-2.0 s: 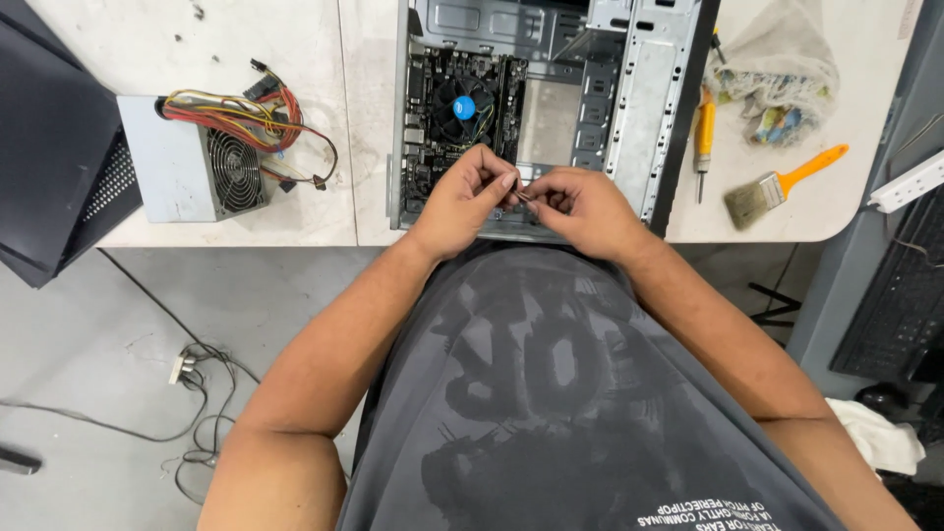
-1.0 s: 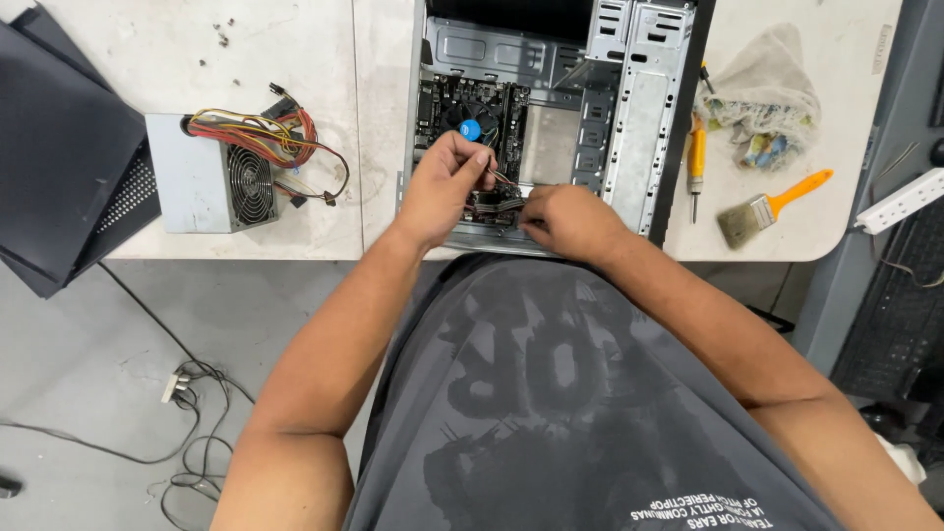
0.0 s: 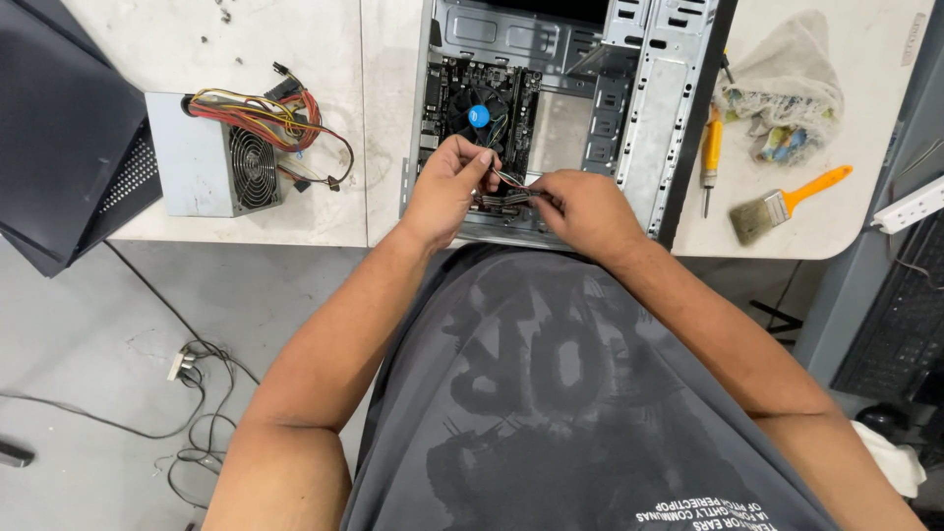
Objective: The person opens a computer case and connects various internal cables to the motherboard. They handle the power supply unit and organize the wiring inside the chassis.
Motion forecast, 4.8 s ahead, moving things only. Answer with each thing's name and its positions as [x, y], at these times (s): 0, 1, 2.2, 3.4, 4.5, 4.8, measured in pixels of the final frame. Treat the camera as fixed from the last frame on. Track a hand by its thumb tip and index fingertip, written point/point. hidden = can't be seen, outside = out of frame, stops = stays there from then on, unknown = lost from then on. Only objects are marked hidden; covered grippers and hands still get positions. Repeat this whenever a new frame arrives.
bundle of thin front-panel connector wires: [513, 186] [536, 193] [533, 187] [538, 185] [536, 178] [541, 186]
left hand: [488, 152]/[489, 156] [530, 204]/[530, 199] [524, 196]/[523, 195] [537, 179]/[544, 182] [534, 177]/[535, 188] [537, 178]/[537, 188]
right hand: [536, 199]/[532, 191] [554, 186]/[548, 195] [544, 188]/[544, 198] [545, 187]/[539, 196] [553, 185]/[559, 187] [547, 191]/[548, 195]

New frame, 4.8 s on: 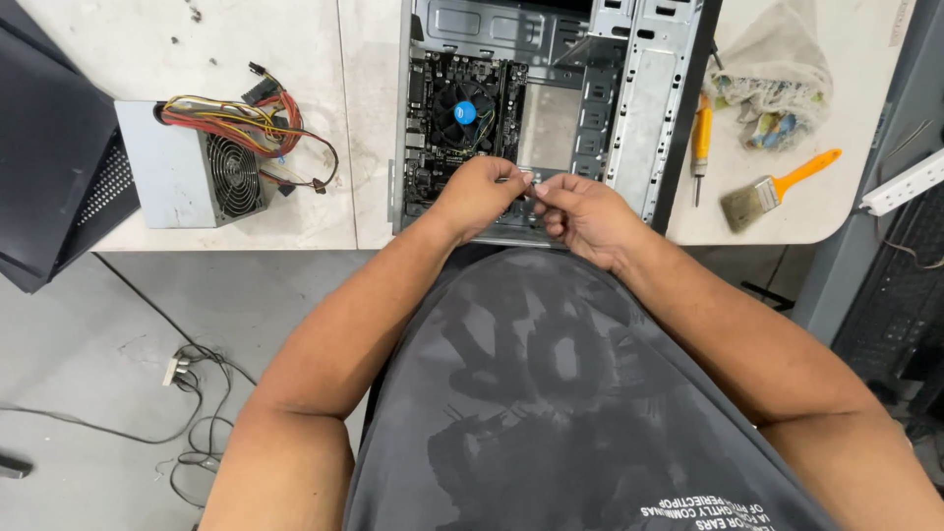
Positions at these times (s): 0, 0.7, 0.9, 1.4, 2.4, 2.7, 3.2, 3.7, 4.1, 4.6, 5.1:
bundle of thin front-panel connector wires: [531, 187] [524, 196] [525, 195] [531, 193] [522, 184] [523, 187] [521, 189] [521, 190] [513, 180] [509, 179] [522, 169]
left hand: [526, 178]/[527, 188] [523, 185]/[529, 193] [520, 185]/[525, 191] [525, 185]/[528, 194] [515, 186]/[523, 190] [515, 178]/[522, 184] [517, 181]/[525, 188] [516, 184]/[523, 197] [500, 188]/[512, 179] [501, 182]/[505, 156] [514, 179]/[519, 162]
right hand: [537, 193]/[539, 196] [531, 206]/[532, 201] [533, 206]/[534, 198] [530, 202]/[535, 198] [541, 195]/[537, 190] [534, 188]/[525, 193] [526, 195]/[529, 188] [527, 196]/[530, 186] [531, 192]/[537, 186] [520, 180]/[512, 170] [525, 174]/[531, 157]

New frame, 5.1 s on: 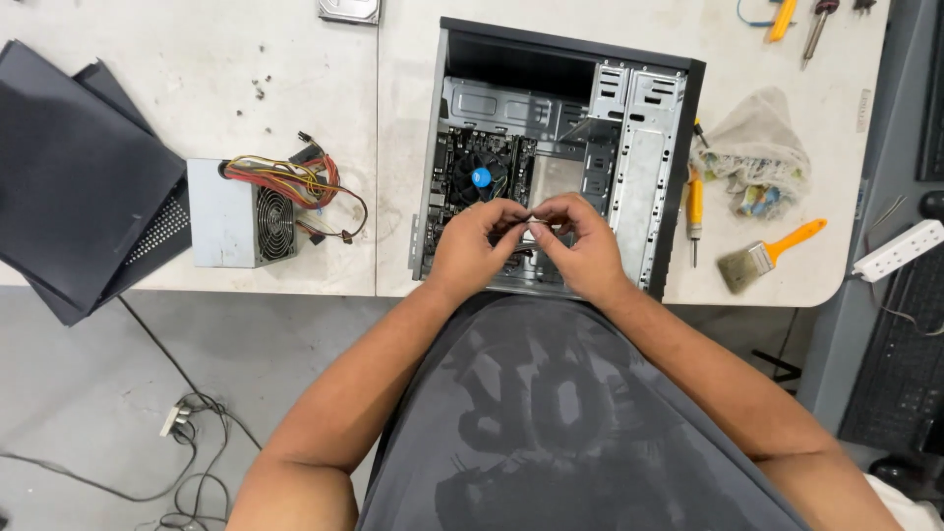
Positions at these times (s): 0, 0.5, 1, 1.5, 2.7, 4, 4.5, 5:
bundle of thin front-panel connector wires: [529, 220] [534, 226] [529, 236] [526, 246] [533, 244] stops
left hand: [522, 228]/[527, 213] [525, 235]/[528, 214] [527, 239]/[528, 223] [522, 245]/[526, 236] [523, 252]/[528, 238] [522, 253]/[528, 244] stops
right hand: [532, 224]/[537, 209] [544, 227]/[540, 220] [537, 242]/[537, 234] [534, 250]/[532, 249] [541, 249]/[541, 243] [538, 254]/[541, 251] stops

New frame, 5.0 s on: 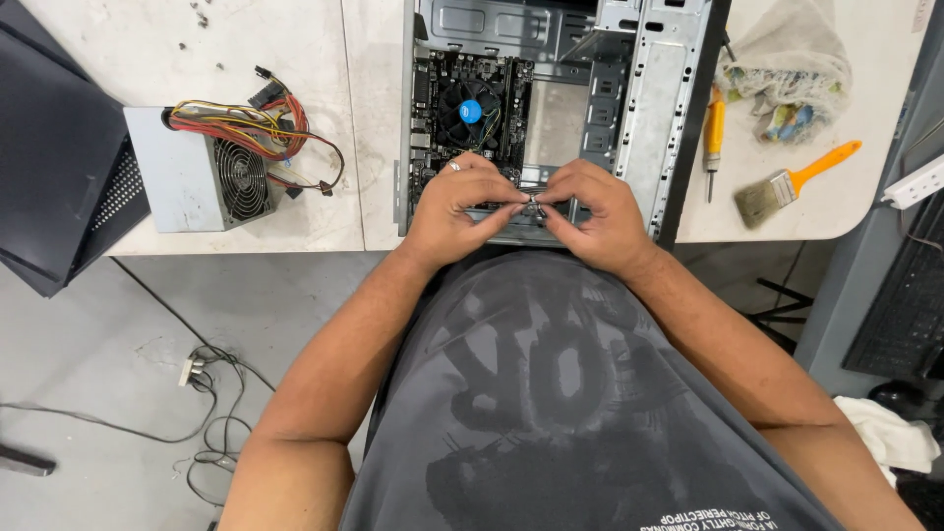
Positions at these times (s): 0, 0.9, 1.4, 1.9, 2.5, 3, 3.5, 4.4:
bundle of thin front-panel connector wires: [533, 201] [534, 192] [541, 191] [542, 190] [536, 178] [533, 184] [537, 188] [527, 169]
left hand: [523, 205]/[526, 201] [524, 195]/[528, 188] [534, 187]/[537, 179] [535, 187]/[538, 183] [532, 181]/[533, 179] [528, 175]/[529, 175] [525, 171]/[526, 173] [521, 158]/[524, 156]
right hand: [539, 206]/[540, 202] [537, 200]/[540, 199] [541, 195]/[546, 198] [541, 195]/[545, 195] [549, 176]/[547, 167] [544, 191]/[543, 184] [556, 183]/[559, 189] [528, 173]/[530, 164]

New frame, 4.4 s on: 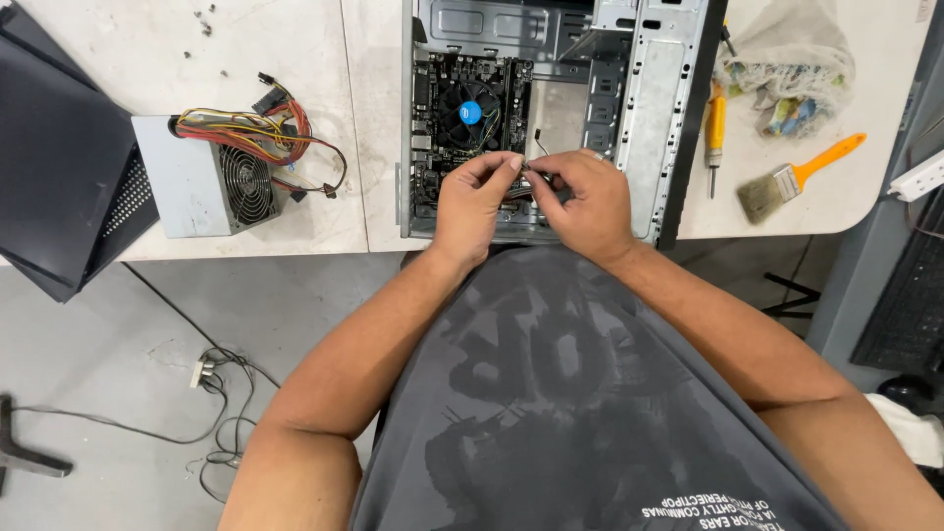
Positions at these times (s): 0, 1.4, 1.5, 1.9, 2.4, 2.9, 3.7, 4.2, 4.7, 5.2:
bundle of thin front-panel connector wires: [527, 168] [532, 183] [533, 184] [534, 191] stops
left hand: [520, 158]/[524, 156] [523, 177]/[528, 179] [524, 184]/[527, 182] [532, 190]/[529, 183] stops
right hand: [528, 173]/[529, 164] [540, 191]/[543, 200] [540, 192]/[545, 202] [539, 191]/[541, 194] [539, 191]/[539, 196] [539, 195]/[539, 202] [540, 195]/[542, 187] [537, 197]/[537, 189] [546, 195]/[545, 193] [540, 199]/[545, 198]

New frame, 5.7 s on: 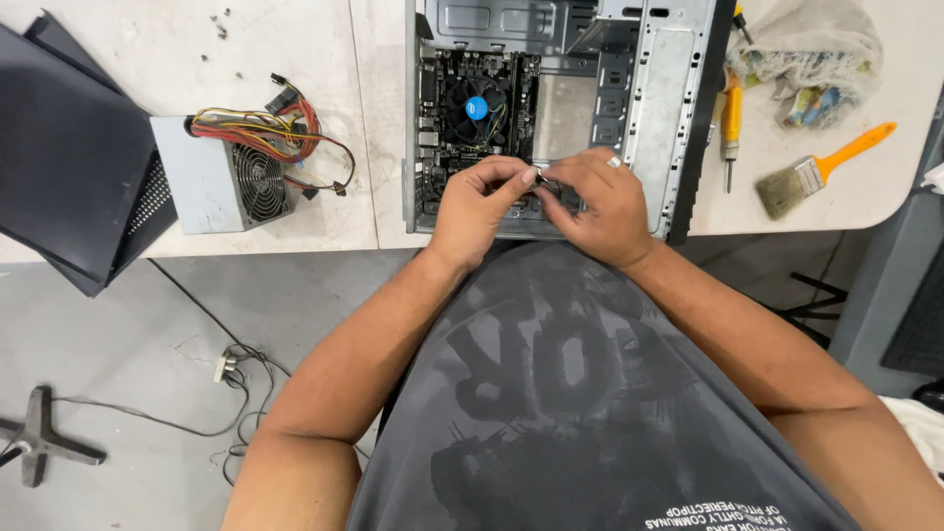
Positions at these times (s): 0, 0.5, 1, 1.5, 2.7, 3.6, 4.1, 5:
bundle of thin front-panel connector wires: [540, 177] [532, 172] [531, 172] [516, 170] [503, 157] [490, 192] stops
left hand: [532, 170]/[537, 168] [525, 165]/[528, 167] [526, 171]/[532, 174] [515, 163]/[514, 169] [502, 144]/[505, 151] [400, 167]/[395, 132] [400, 172]/[394, 132] [401, 163]/[394, 129]
right hand: [538, 183]/[540, 171] [538, 170]/[536, 167] [537, 171]/[534, 167] [520, 169]/[522, 164] [500, 155]/[502, 154] [503, 203]/[506, 200] [496, 202]/[499, 200] [496, 204]/[511, 200]

